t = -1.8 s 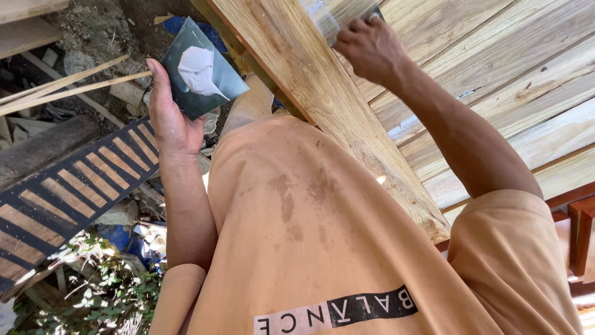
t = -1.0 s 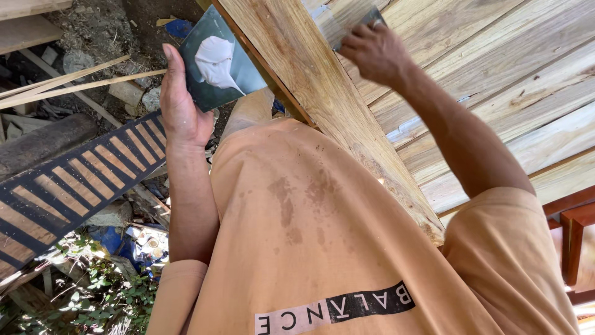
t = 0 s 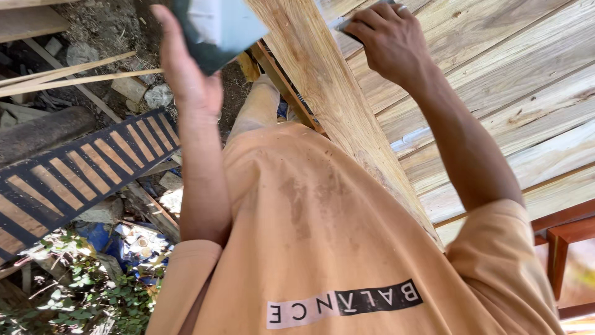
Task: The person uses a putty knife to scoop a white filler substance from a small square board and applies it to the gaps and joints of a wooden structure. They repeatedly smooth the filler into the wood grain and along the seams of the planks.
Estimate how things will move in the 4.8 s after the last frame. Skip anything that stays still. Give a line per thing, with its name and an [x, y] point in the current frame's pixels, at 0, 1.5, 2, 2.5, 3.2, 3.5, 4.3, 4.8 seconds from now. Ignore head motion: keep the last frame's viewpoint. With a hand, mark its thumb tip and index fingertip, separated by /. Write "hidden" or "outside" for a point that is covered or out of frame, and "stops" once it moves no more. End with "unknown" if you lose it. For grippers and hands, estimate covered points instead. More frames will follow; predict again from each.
metal plate with blob of white filler: [216, 26] [221, 70] [235, 71] [243, 63] [255, 53] [253, 53] [245, 61] [249, 60]
flat metal putty scraper: [358, 20] [357, 26] [380, 12] [367, 11] [394, 9] [363, 11] [350, 20] [358, 23]
left hand: [157, 17]/[194, 23] [171, 61]/[201, 51] [189, 56]/[223, 52] [197, 50]/[229, 48] [205, 38]/[239, 50] [212, 39]/[243, 44] [203, 45]/[236, 45] [205, 43]/[238, 43]
right hand: [363, 35]/[346, 28] [361, 53]/[342, 37] [380, 31]/[367, 10] [375, 33]/[357, 11] [392, 23]/[378, 11] [366, 35]/[351, 16] [353, 44]/[339, 22] [360, 50]/[342, 36]

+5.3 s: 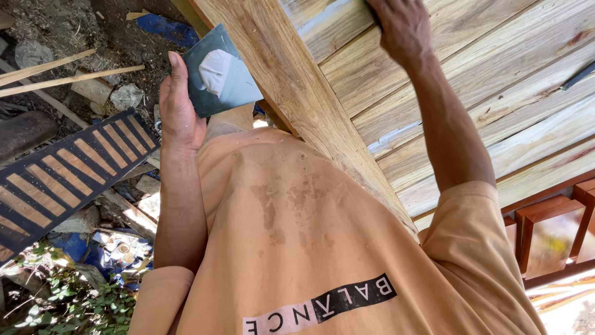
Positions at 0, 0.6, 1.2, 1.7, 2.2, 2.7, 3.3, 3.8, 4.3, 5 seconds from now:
metal plate with blob of white filler: [218, 73] [289, 60] [202, 62] [212, 73] [207, 80] [204, 73] [193, 82] [193, 85] [198, 75] [336, 46]
flat metal putty scraper: [374, 11] [331, 68] [370, 7] [359, 17] [390, 13] [386, 11] [358, 16] [401, 5] [396, 8] [370, 48]
left hand: [169, 60]/[206, 56] [259, 37]/[268, 73] [145, 50]/[182, 65] [163, 63]/[195, 60] [156, 64]/[191, 59] [155, 62]/[185, 56] [144, 73]/[177, 65] [143, 74]/[178, 68] [148, 63]/[182, 57] [328, 12]/[339, 40]
right hand: [392, 18]/outside [344, 92]/[317, 85] [373, 25]/[358, 9] [372, 32]/[354, 13] [410, 21]/outside [402, 24]/[385, 7] [366, 44]/[351, 15] [415, 18]/outside [417, 19]/outside [383, 87]/[356, 67]

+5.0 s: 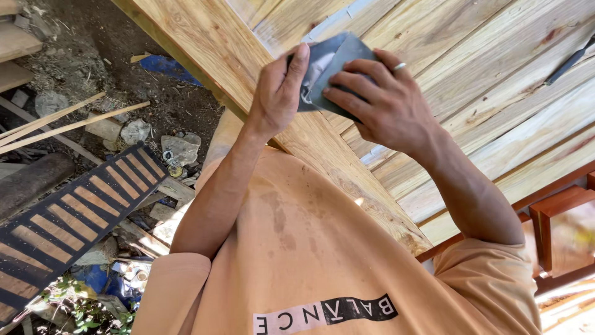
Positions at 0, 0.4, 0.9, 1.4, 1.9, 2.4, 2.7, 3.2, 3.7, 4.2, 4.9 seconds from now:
metal plate with blob of white filler: [309, 76] [196, 50] [212, 75] [203, 84] [206, 77] [208, 72] [203, 81] [209, 73] [205, 76] [203, 82] [203, 92]
flat metal putty scraper: [342, 73] [385, 7] [384, 12] outside outside outside outside outside outside outside [371, 8]
left hand: [294, 50]/[312, 69] [142, 50]/[172, 32] [171, 66]/[197, 65] [160, 74]/[187, 72] [163, 67]/[189, 68] [164, 62]/[192, 61] [158, 71]/[188, 70] [165, 64]/[195, 64] [160, 69]/[189, 68] [157, 74]/[187, 71] [159, 89]/[190, 81]
right hand: [360, 106]/[331, 91] [397, 23]/[388, 5] [395, 26]/[386, 7] [418, 13]/outside outside outside outside [457, 3]/outside outside [424, 6]/outside [380, 25]/[368, 17]

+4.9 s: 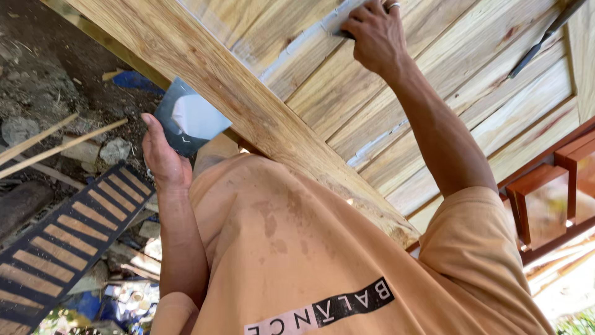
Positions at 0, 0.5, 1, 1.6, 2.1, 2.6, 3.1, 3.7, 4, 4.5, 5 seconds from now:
metal plate with blob of white filler: [188, 117] [180, 131] [177, 148] [179, 154] [189, 147] [183, 151] [185, 159] [209, 150] [191, 214] [160, 296] [222, 325]
flat metal putty scraper: [344, 19] [337, 30] [333, 34] [360, 11] [353, 17] [330, 33] [316, 48] [261, 105] [257, 153] [224, 270] [278, 292]
left hand: [143, 119]/[173, 107] [133, 136]/[165, 119] [130, 158]/[159, 137] [133, 162]/[160, 143] [144, 153]/[171, 139] [136, 161]/[165, 142] [141, 168]/[170, 152] [156, 162]/[187, 129] [132, 233]/[145, 189] [114, 319]/[124, 281] [181, 317]/[208, 302]
right hand: [354, 34]/[342, 28] [348, 42]/[331, 30] [343, 61]/[327, 43] [365, 41]/[352, 13] [365, 33]/[348, 19] [346, 48]/[327, 35] [324, 63]/[306, 49] [272, 111]/[264, 85] [280, 183]/[291, 134] [228, 277]/[202, 256] [251, 259]/[200, 271]

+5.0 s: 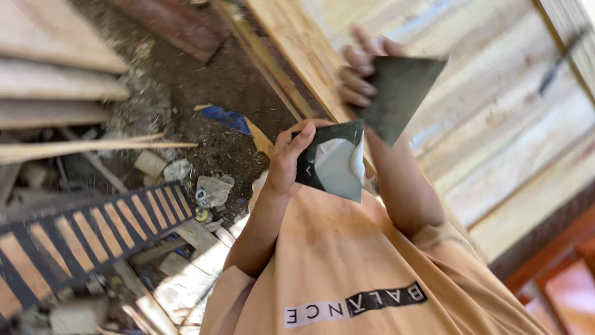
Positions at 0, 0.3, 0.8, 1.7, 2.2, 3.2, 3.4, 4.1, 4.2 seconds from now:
metal plate with blob of white filler: [333, 159] [320, 186] [271, 191] [472, 245] [375, 222] stops
flat metal putty scraper: [402, 93] [330, 143] [369, 219] [536, 240] [470, 124] [459, 119] [459, 120] [452, 124] [453, 125]
left hand: [306, 127]/[327, 128] [291, 155]/[306, 150] [260, 166]/[277, 167] [479, 213]/[484, 217] [356, 211]/[363, 206] [359, 213]/[365, 212] stops
right hand: [392, 39]/[361, 29] [331, 89]/[287, 103] [389, 198]/[371, 203] [550, 256]/[529, 257] [481, 128]/[466, 123] [463, 128]/[453, 120] [460, 134]/[452, 123] [455, 139]/[445, 128] [458, 136]/[447, 128]

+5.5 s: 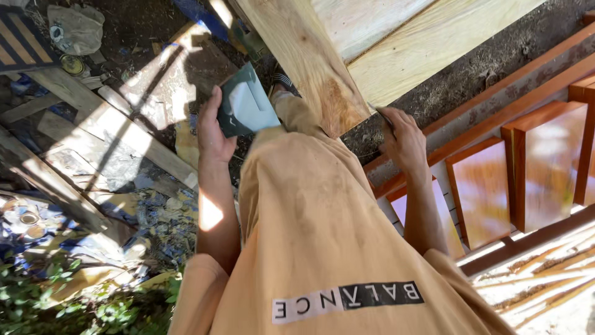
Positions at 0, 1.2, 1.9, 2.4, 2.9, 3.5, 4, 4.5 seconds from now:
metal plate with blob of white filler: [245, 103] [234, 137] [211, 73] [213, 77] [217, 73] [220, 79] [295, 176] [334, 213]
flat metal putty scraper: [383, 117] [341, 90] [346, 90] [351, 104] [352, 113] [375, 81] [356, 82] [384, 96]
left hand: [213, 92]/[229, 88] [207, 123]/[221, 119] [188, 41]/[209, 47] [193, 41]/[214, 50] [201, 33]/[220, 42] [195, 57]/[207, 50] [272, 183]/[280, 173] [317, 228]/[321, 217]
right hand: [384, 122]/[381, 107] [334, 99]/[344, 77] [330, 101]/[344, 77] [331, 110]/[352, 89] [342, 122]/[360, 105] [389, 88]/[383, 71] [364, 86]/[360, 82] [395, 99]/[380, 103]

